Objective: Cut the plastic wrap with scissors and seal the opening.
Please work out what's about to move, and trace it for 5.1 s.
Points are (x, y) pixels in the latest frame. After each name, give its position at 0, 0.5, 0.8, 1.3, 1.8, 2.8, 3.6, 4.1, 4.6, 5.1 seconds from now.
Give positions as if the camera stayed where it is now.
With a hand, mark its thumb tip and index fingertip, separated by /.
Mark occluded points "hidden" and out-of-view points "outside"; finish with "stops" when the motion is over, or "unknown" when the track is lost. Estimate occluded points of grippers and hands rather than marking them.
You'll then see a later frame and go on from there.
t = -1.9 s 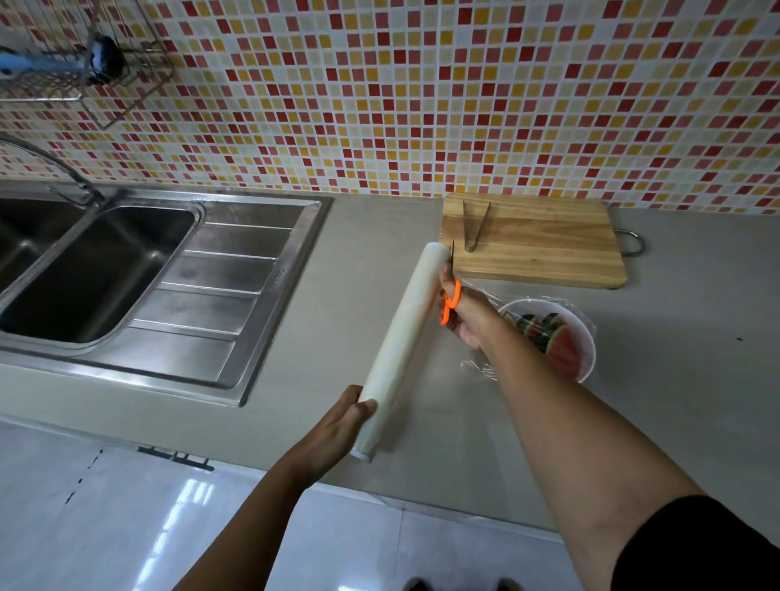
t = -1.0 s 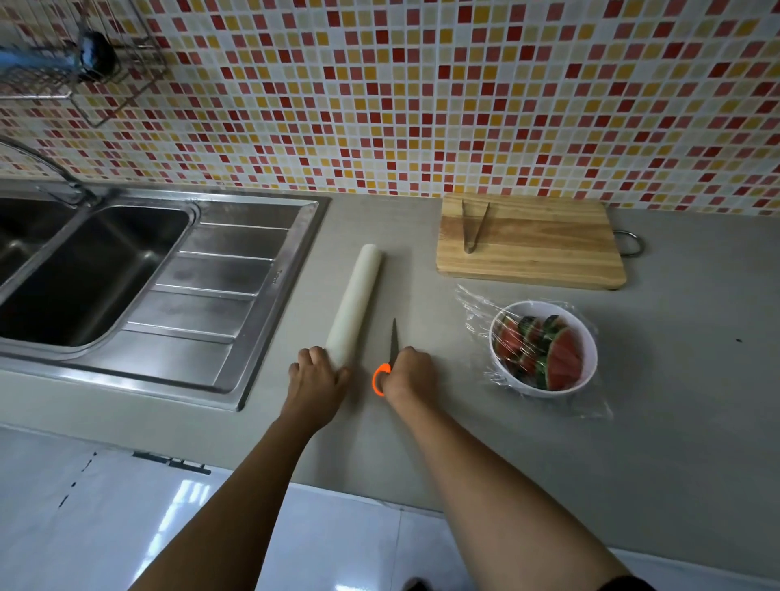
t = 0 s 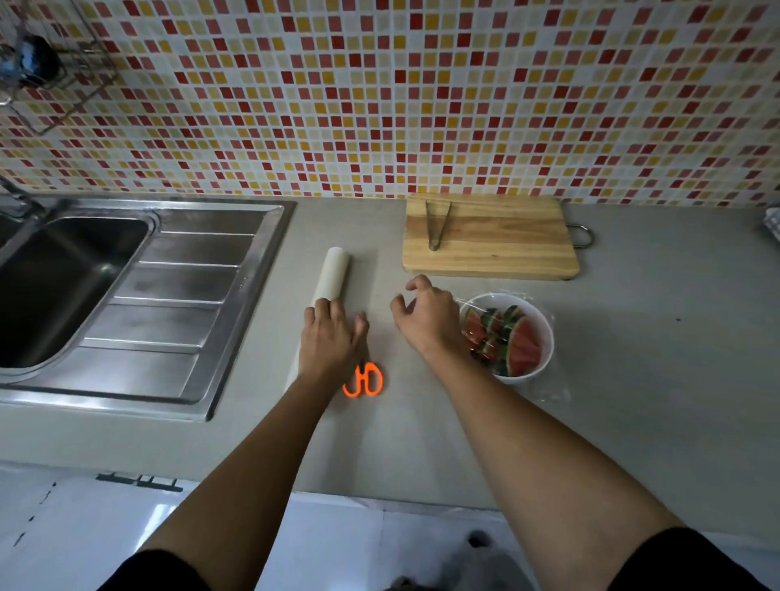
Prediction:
left hand: (362, 314)/(342, 306) (425, 283)/(428, 324) (434, 273)/(455, 305) (443, 272)/(450, 289) (452, 292)/(453, 309) (456, 277)/(460, 292) (461, 281)/(446, 302) (449, 269)/(456, 288) (445, 273)/(449, 298) (446, 271)/(459, 295)
right hand: (405, 290)/(415, 282) (535, 259)/(549, 273) (516, 262)/(506, 285) (524, 268)/(525, 262) (517, 258)/(512, 273) (525, 256)/(519, 286) (546, 274)/(540, 291) (545, 272)/(538, 290) (548, 275)/(532, 290) (535, 274)/(524, 285)

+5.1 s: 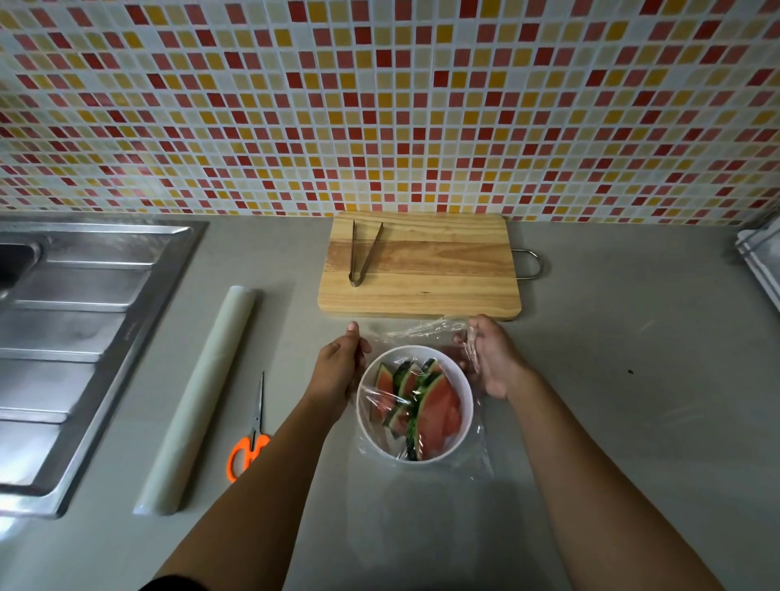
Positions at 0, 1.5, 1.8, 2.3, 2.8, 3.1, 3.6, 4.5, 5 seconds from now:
left hand: (355, 323)/(370, 352) (366, 326)/(369, 336) (369, 349)/(372, 358) (370, 354)/(365, 346) (384, 369)/(384, 378) (381, 364)/(380, 384) (349, 364)/(351, 381) (369, 354)/(389, 358) (369, 354)/(386, 358)
right hand: (465, 322)/(449, 338) (433, 332)/(436, 334) (431, 342)/(437, 344) (445, 344)/(447, 344) (456, 344)/(448, 316) (459, 355)/(436, 342) (458, 349)/(431, 344) (439, 355)/(460, 371) (435, 315)/(400, 319)

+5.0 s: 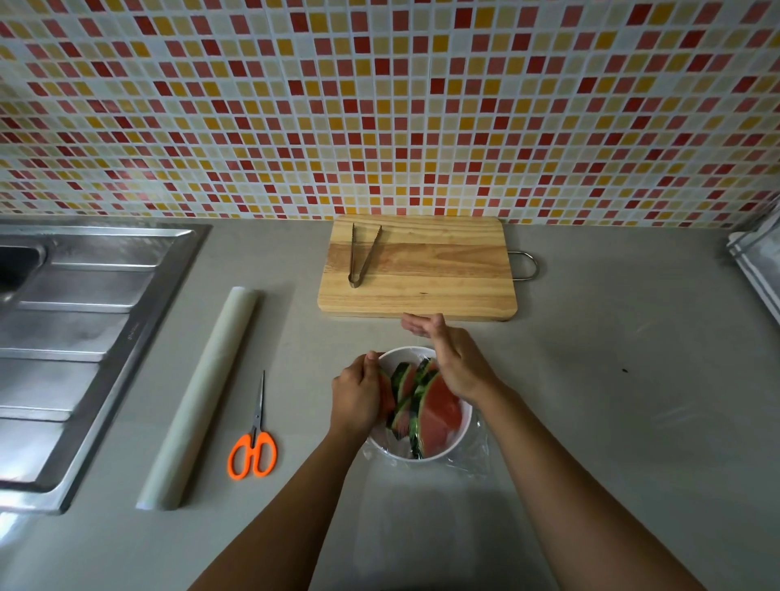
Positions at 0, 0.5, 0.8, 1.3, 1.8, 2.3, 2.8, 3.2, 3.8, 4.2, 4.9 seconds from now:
left hand: (368, 352)/(384, 357) (366, 352)/(383, 357) (367, 352)/(384, 361) (366, 352)/(382, 359) (367, 352)/(381, 359) (366, 352)/(382, 359) (356, 349)/(386, 350) (336, 354)/(378, 367) (359, 347)/(388, 352) (351, 347)/(379, 368) (364, 354)/(388, 390)
right hand: (431, 313)/(398, 318) (436, 314)/(412, 323) (438, 314)/(421, 332) (455, 330)/(415, 353) (425, 349)/(420, 363) (439, 346)/(423, 363) (497, 335)/(463, 365) (483, 317)/(437, 341) (458, 342)/(449, 363) (459, 334)/(453, 356) (436, 355)/(431, 363)

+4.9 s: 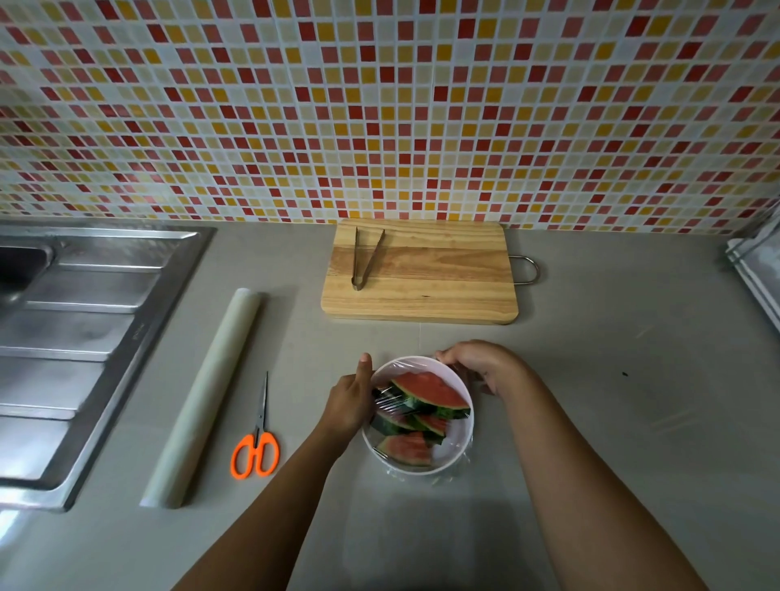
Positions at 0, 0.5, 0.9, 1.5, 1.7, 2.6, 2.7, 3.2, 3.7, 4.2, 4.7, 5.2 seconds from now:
left hand: (367, 355)/(390, 391) (365, 352)/(393, 390) (369, 368)/(382, 352) (377, 373)/(382, 352) (377, 373)/(382, 352) (373, 372)/(382, 352) (374, 371)/(382, 352) (374, 372)/(380, 352) (357, 361)/(375, 353) (371, 354)/(398, 346) (374, 354)/(391, 345) (374, 354)/(391, 348)
right hand: (438, 357)/(433, 365) (443, 355)/(437, 360) (431, 357)/(432, 359) (449, 357)/(434, 338) (462, 360)/(440, 335) (428, 332)/(416, 317) (425, 332)/(419, 317) (471, 312)/(453, 309) (493, 308)/(460, 324) (470, 324)/(420, 330) (425, 337)/(419, 361) (448, 328)/(439, 364)

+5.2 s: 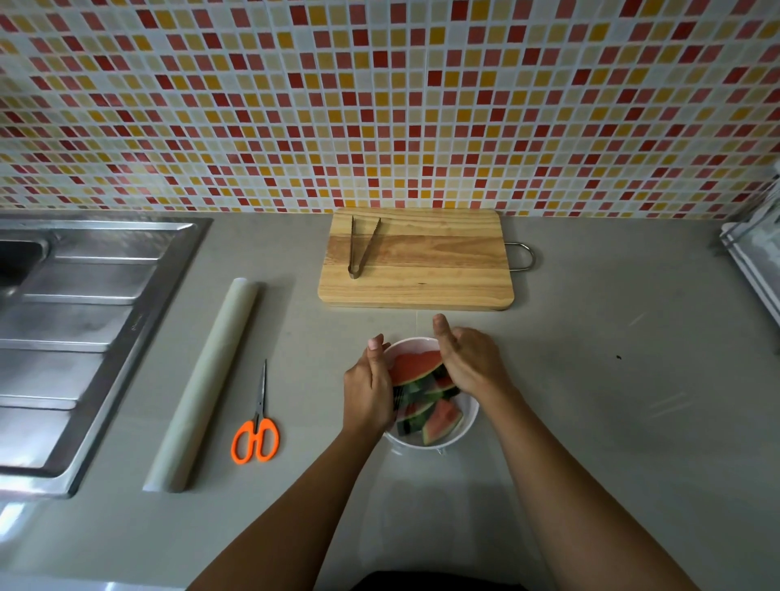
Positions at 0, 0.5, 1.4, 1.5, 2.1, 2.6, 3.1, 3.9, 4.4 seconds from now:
left hand: (370, 339)/(388, 334) (372, 339)/(387, 331) (351, 342)/(378, 339) (364, 341)/(390, 332) (381, 344)/(387, 329) (381, 338)/(397, 327) (378, 349)/(397, 348) (385, 355)/(397, 348) (384, 353)/(395, 343)
right hand: (443, 312)/(436, 349) (463, 310)/(431, 350) (517, 303)/(464, 301) (501, 307)/(455, 306) (475, 308)/(454, 311) (495, 309)/(468, 306) (520, 310)/(486, 312) (431, 331)/(423, 331) (442, 327)/(450, 355)

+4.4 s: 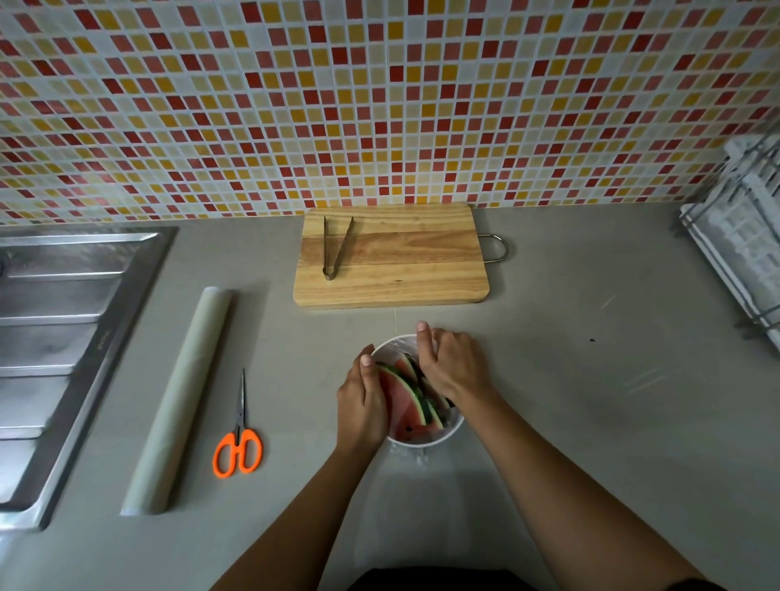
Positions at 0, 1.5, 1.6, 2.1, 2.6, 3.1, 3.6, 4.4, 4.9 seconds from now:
left hand: (362, 355)/(374, 343) (363, 353)/(375, 344) (363, 353)/(375, 344) (355, 351)/(386, 346) (323, 359)/(373, 385) (333, 343)/(371, 358) (353, 352)/(375, 342) (368, 353)/(392, 350) (359, 358)/(385, 353)
right hand: (419, 323)/(430, 350) (434, 305)/(403, 339) (432, 306)/(411, 348) (459, 305)/(459, 336) (478, 274)/(451, 290) (495, 293)/(455, 326) (459, 296)/(408, 317) (415, 299)/(440, 346) (412, 298)/(428, 354)

